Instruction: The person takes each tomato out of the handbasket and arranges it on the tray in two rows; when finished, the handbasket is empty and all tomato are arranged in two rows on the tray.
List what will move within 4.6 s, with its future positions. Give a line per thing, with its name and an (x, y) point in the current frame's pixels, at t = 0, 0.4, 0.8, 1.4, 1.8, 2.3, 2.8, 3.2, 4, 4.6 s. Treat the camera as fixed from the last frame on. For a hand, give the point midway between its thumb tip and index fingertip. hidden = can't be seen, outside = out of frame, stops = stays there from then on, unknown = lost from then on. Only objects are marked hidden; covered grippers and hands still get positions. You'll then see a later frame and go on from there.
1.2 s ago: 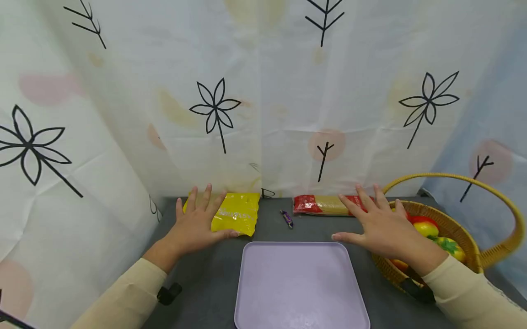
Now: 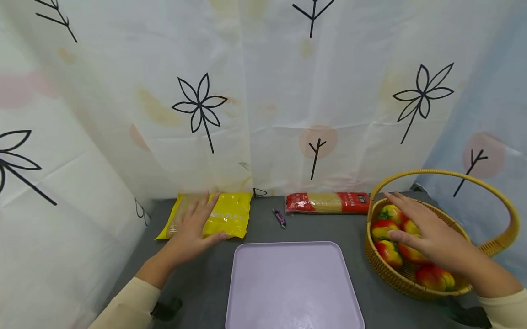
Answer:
red-yellow tomato: (414, 250) (414, 250) (414, 250) (405, 244) (395, 239) (354, 238) (308, 247) (282, 253) (248, 257) (244, 256)
left hand: (221, 215) (218, 221) (221, 235) (233, 256) stops
right hand: (387, 212) (407, 218) (410, 237) (407, 246) (399, 240) (356, 240) (305, 251) (275, 258) (239, 261) (238, 259)

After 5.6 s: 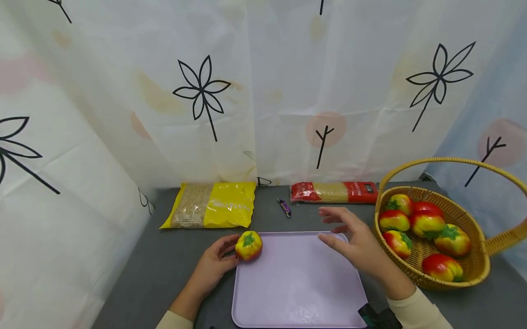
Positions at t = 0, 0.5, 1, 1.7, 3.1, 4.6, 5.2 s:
red-yellow tomato: (427, 225) (427, 225) (427, 225) (427, 225) (430, 210) (354, 217) (313, 234)
right hand: (319, 224) (386, 201) (427, 195) (444, 198) (429, 202) (354, 215) (310, 230)

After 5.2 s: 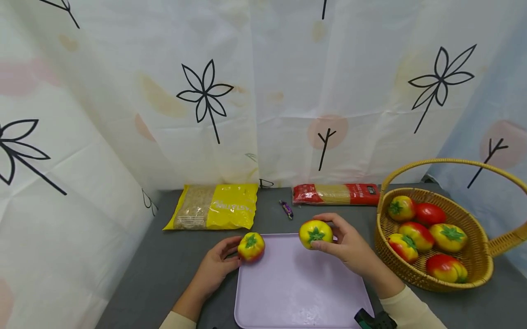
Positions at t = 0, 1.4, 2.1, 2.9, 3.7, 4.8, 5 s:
red-yellow tomato: (316, 235) (279, 243) stops
red-yellow tomato: (403, 248) (403, 248) (403, 248) (403, 248) (403, 248) (406, 237) (406, 235)
right hand: (313, 231) (274, 242) (294, 231) (369, 214) (420, 217) (404, 232) (406, 232)

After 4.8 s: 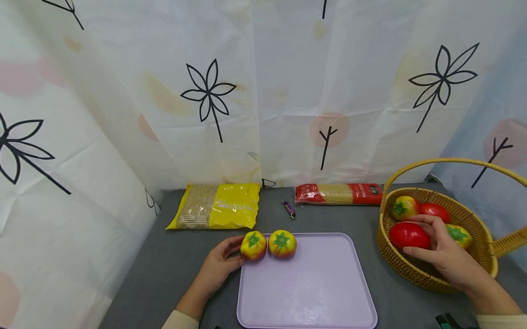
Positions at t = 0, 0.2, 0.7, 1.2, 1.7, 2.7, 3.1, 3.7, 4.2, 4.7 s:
red-yellow tomato: (409, 237) (409, 235) (407, 234) (393, 232) (360, 232) (317, 237) (313, 239) stops
right hand: (407, 232) (409, 232) (401, 227) (391, 228) (358, 230) (312, 236) (305, 239) (307, 238) (319, 231) (351, 218)

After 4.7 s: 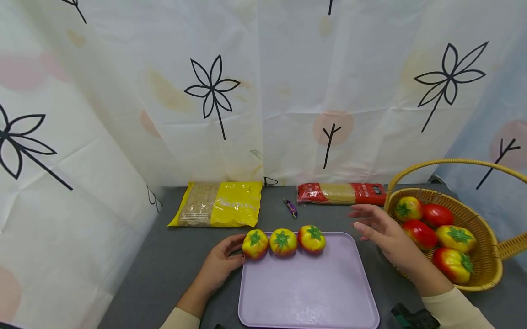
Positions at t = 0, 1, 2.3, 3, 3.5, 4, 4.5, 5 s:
red-yellow tomato: (420, 235) (420, 235) (402, 236) (406, 222) (411, 219) (391, 220) (367, 230) (348, 240)
right hand: (354, 218) (419, 202) (394, 230) (406, 217) (402, 212) (387, 212) (363, 228) (340, 240)

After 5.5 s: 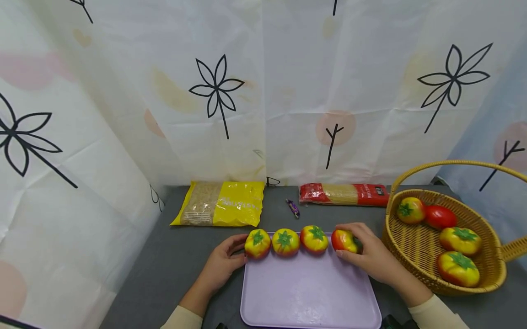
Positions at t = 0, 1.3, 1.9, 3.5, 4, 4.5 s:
right hand: (336, 240) (346, 230) (389, 201) (429, 179) (402, 208) (405, 199)

